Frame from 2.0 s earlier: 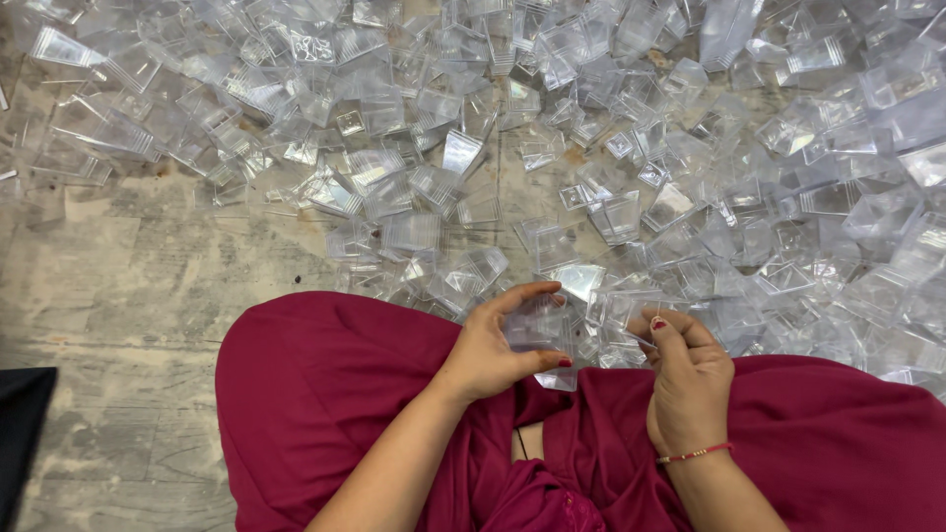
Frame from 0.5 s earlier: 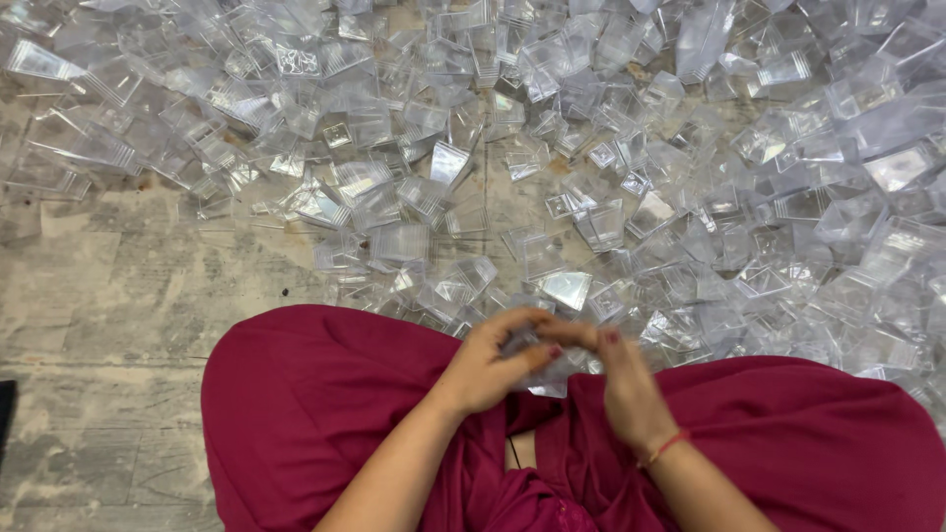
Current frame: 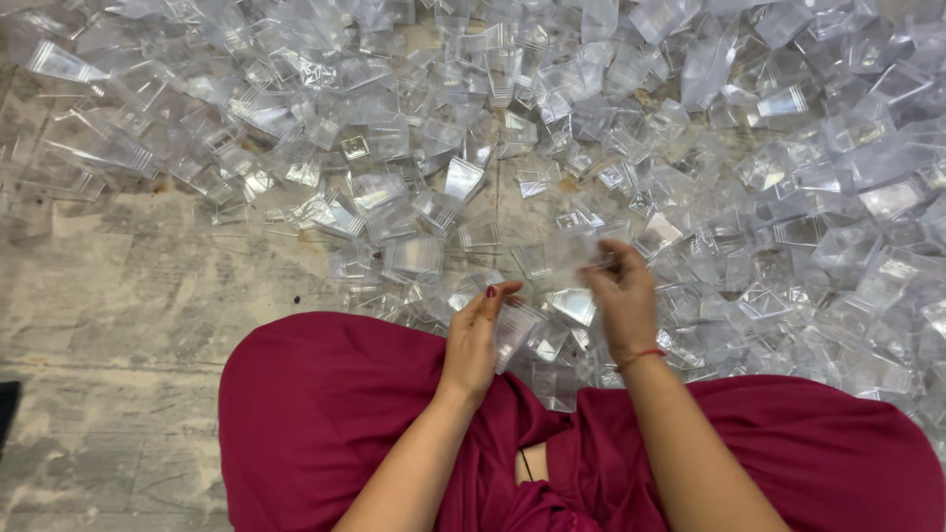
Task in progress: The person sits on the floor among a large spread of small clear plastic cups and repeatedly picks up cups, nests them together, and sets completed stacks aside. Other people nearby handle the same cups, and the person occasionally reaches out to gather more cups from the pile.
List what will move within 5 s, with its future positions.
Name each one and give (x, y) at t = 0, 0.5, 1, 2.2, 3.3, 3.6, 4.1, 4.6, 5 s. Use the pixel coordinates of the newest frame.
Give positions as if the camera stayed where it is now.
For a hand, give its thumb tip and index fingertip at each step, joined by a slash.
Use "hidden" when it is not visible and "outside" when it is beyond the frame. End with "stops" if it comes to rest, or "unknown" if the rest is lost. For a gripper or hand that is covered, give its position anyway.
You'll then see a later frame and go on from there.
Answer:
stack of clear plastic cups: (511, 331) (519, 351) (534, 354) (491, 327) (480, 323) (479, 322) (487, 346) (525, 371) (519, 372)
clear plastic cup: (576, 254) (679, 350) (580, 359) outside hidden hidden hidden hidden hidden
clear plastic cup: hidden hidden hidden hidden hidden hidden (587, 310) (629, 331) (603, 339)
left hand: (496, 290)/(520, 285) (493, 308)/(537, 316) (567, 388)/(550, 316) (478, 286)/(500, 285) (468, 277)/(491, 277) (460, 280)/(493, 284) (476, 322)/(494, 295) (531, 368)/(532, 316) (522, 353)/(540, 324)
right hand: (583, 265)/(595, 238) (719, 349)/(695, 309) (582, 366)/(569, 357) outside outside outside (557, 326)/(593, 317) (674, 359)/(655, 351) (653, 354)/(641, 343)

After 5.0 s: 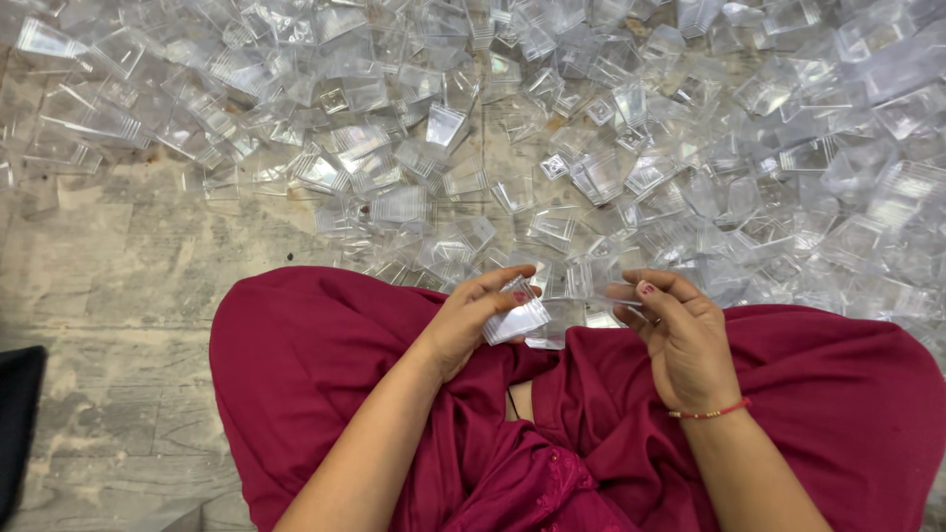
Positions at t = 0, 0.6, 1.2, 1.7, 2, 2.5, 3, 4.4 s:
stack of clear plastic cups: (514, 318) (511, 312) (511, 313) (512, 307) (518, 302) (515, 296) (519, 297) (494, 303)
clear plastic cup: (599, 281) (593, 288) (591, 289) (591, 288) (575, 290) (684, 284) (595, 279) hidden
left hand: (516, 298)/(535, 270) (497, 278)/(537, 270) (503, 281)/(535, 272) (524, 287)/(530, 267) (548, 322)/(542, 262) (543, 323)/(529, 263) (542, 327)/(523, 243) (471, 252)/(505, 258)
right hand: (650, 292)/(638, 281) (642, 296)/(628, 285) (638, 295)/(625, 285) (637, 293)/(625, 286) (597, 318)/(595, 307) (701, 282)/(707, 273) (625, 310)/(621, 293) (596, 209)/(609, 197)

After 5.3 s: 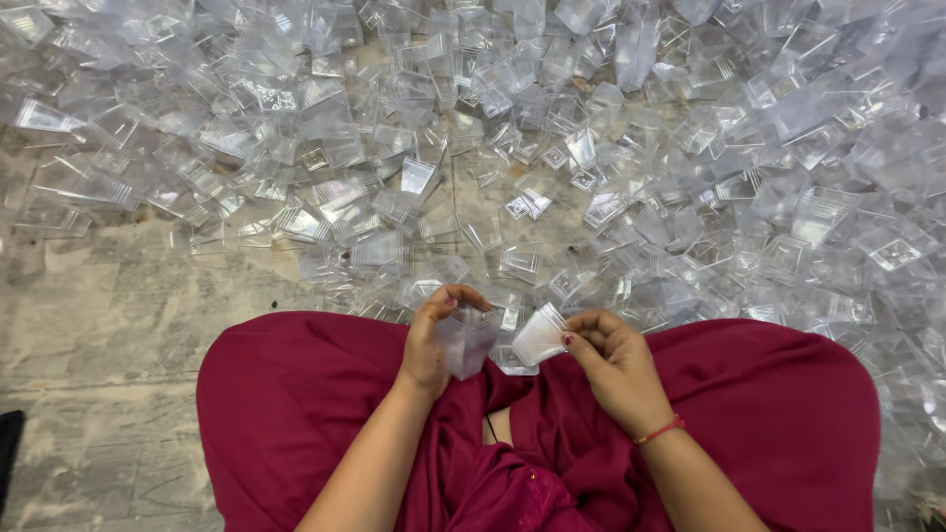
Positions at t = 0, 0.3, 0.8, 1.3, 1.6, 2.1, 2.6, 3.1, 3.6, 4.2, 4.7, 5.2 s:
stack of clear plastic cups: (466, 340) (475, 346) (488, 359) (496, 363) (496, 362) (483, 355) (456, 335) (480, 339) (471, 342) (481, 358) (465, 344) (471, 340)
clear plastic cup: (541, 335) (527, 364) (523, 351) (520, 343) (519, 343) (532, 322) (546, 318) (506, 323) hidden hidden hidden hidden
clear plastic cup: hidden hidden hidden hidden hidden hidden hidden hidden (519, 341) (524, 347) (529, 310) (533, 319)
left hand: (451, 305)/(478, 296) (478, 322)/(476, 280) (495, 338)/(482, 280) (499, 349)/(489, 290) (497, 353)/(494, 291) (481, 312)/(501, 306) (439, 299)/(450, 288) (507, 347)/(490, 294) (493, 355)/(487, 307) (480, 325)/(489, 303) (461, 304)/(468, 289) (504, 338)/(486, 291)
right hand: (569, 338)/(567, 329) (548, 352)/(550, 335) (542, 361)/(544, 328) (548, 344)/(533, 338) (549, 348)/(534, 340) (563, 328)/(553, 316) (556, 320)/(558, 315) (538, 347)/(522, 331) (564, 335)/(548, 323) (550, 332)/(534, 315) (558, 318)/(546, 308) (568, 320)/(564, 309)

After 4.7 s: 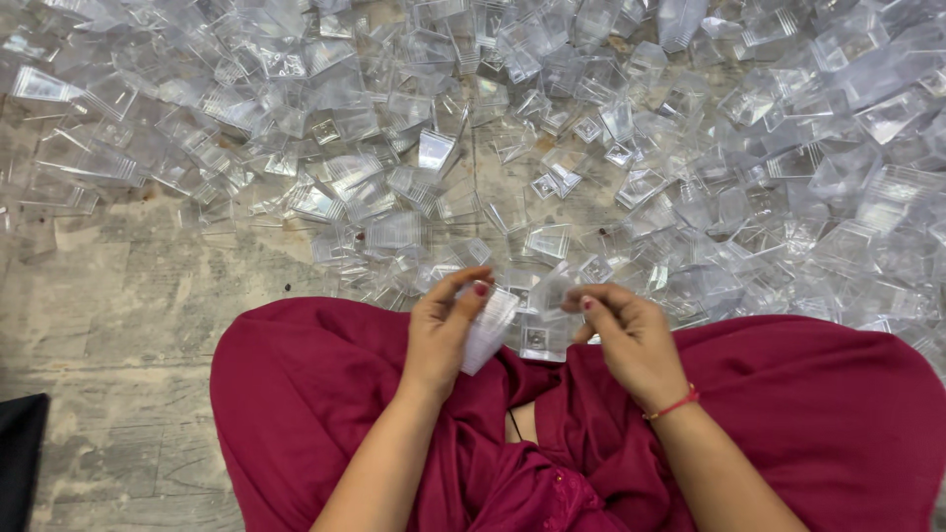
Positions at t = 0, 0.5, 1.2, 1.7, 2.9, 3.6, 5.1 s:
stack of clear plastic cups: (485, 328) (493, 324) (472, 323) (421, 322) hidden (168, 418) (168, 418)
left hand: (482, 289)/(490, 272) (528, 325)/(509, 276) (436, 281)/(472, 273) (391, 270)/(439, 257) (227, 400)/(202, 387) (541, 319)/(538, 275) (515, 281)/(497, 248)
right hand: (584, 303)/(571, 293) (596, 307)/(591, 295) (650, 280)/(630, 287) (606, 272)/(592, 283) (612, 263)/(605, 270) (563, 330)/(543, 312) (586, 238)/(579, 228)

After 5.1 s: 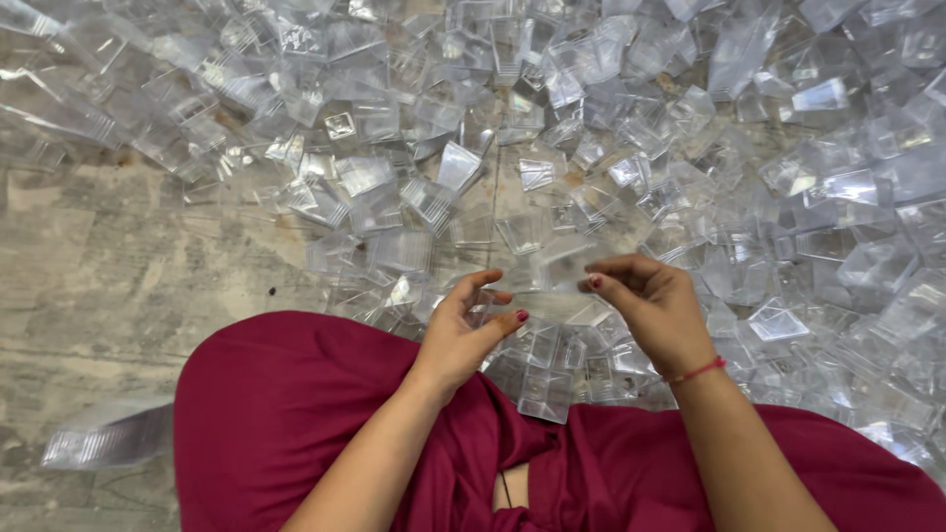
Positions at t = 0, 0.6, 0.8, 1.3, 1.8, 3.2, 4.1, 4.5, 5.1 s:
short stack of clear plastic cups: (495, 306) (492, 304) (498, 303) (502, 307) (465, 299) (518, 335) (457, 331) (451, 332) (446, 340)
clear plastic cup: (569, 266) (565, 271) (592, 260) (544, 303) hidden hidden hidden hidden hidden
clear plastic cup: hidden hidden hidden hidden (560, 263) (597, 364) outside hidden hidden
left hand: (517, 316)/(501, 275) (513, 319)/(495, 264) (518, 322)/(498, 269) (532, 321)/(518, 264) (428, 271)/(457, 262) (517, 296)/(542, 289) (467, 277)/(488, 276) (463, 283)/(483, 281) (443, 292)/(467, 292)
right hand: (599, 283)/(592, 270) (601, 280)/(589, 275) (619, 266)/(613, 262) (571, 310)/(559, 301) (572, 294)/(584, 243) (619, 366)/(615, 330) outside outside (925, 483)/(914, 462)

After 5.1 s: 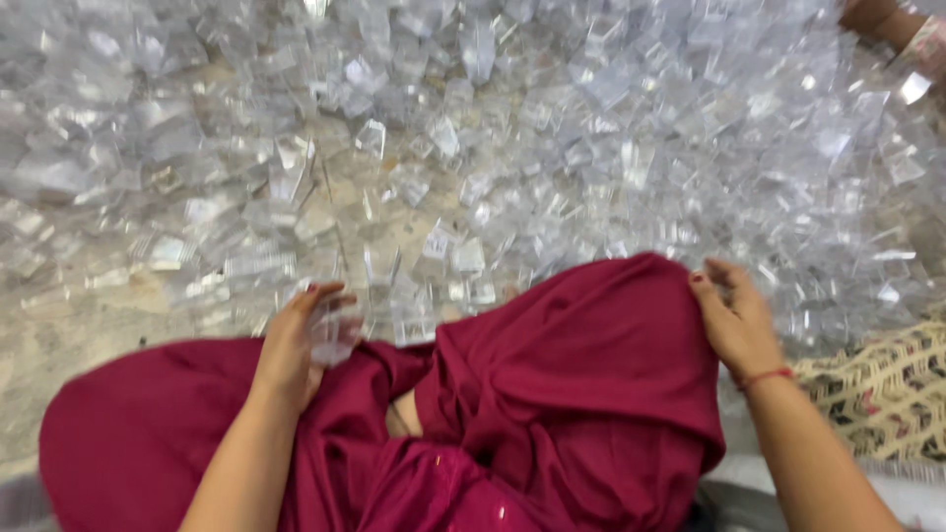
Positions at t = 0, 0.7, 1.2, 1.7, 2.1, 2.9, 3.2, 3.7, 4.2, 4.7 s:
short stack of clear plastic cups: (334, 331) (346, 342) (353, 336) (361, 329) (367, 323) (378, 328) (383, 331) (356, 297) (330, 304) (343, 359)
nested clear plastic cups: hidden hidden hidden hidden hidden (481, 65) (485, 129) (489, 200) (428, 286) (431, 317)
left hand: (313, 287)/(340, 286) (327, 298)/(363, 289) (350, 294)/(406, 280) (357, 288)/(412, 283) (334, 284)/(401, 282) (364, 328)/(431, 314) (344, 297)/(412, 288) (311, 257)/(365, 246) (315, 285)/(308, 258) (344, 346)/(324, 300)
right hand: (702, 276)/(700, 271) (655, 193)/(614, 211) (631, 21)/(624, 66) (544, 94)/(557, 72) (476, 160)/(461, 151) (460, 84)/(488, 43) (473, 147)/(477, 110) (473, 205)/(477, 167) (427, 287)/(442, 268) (433, 319)/(447, 292)

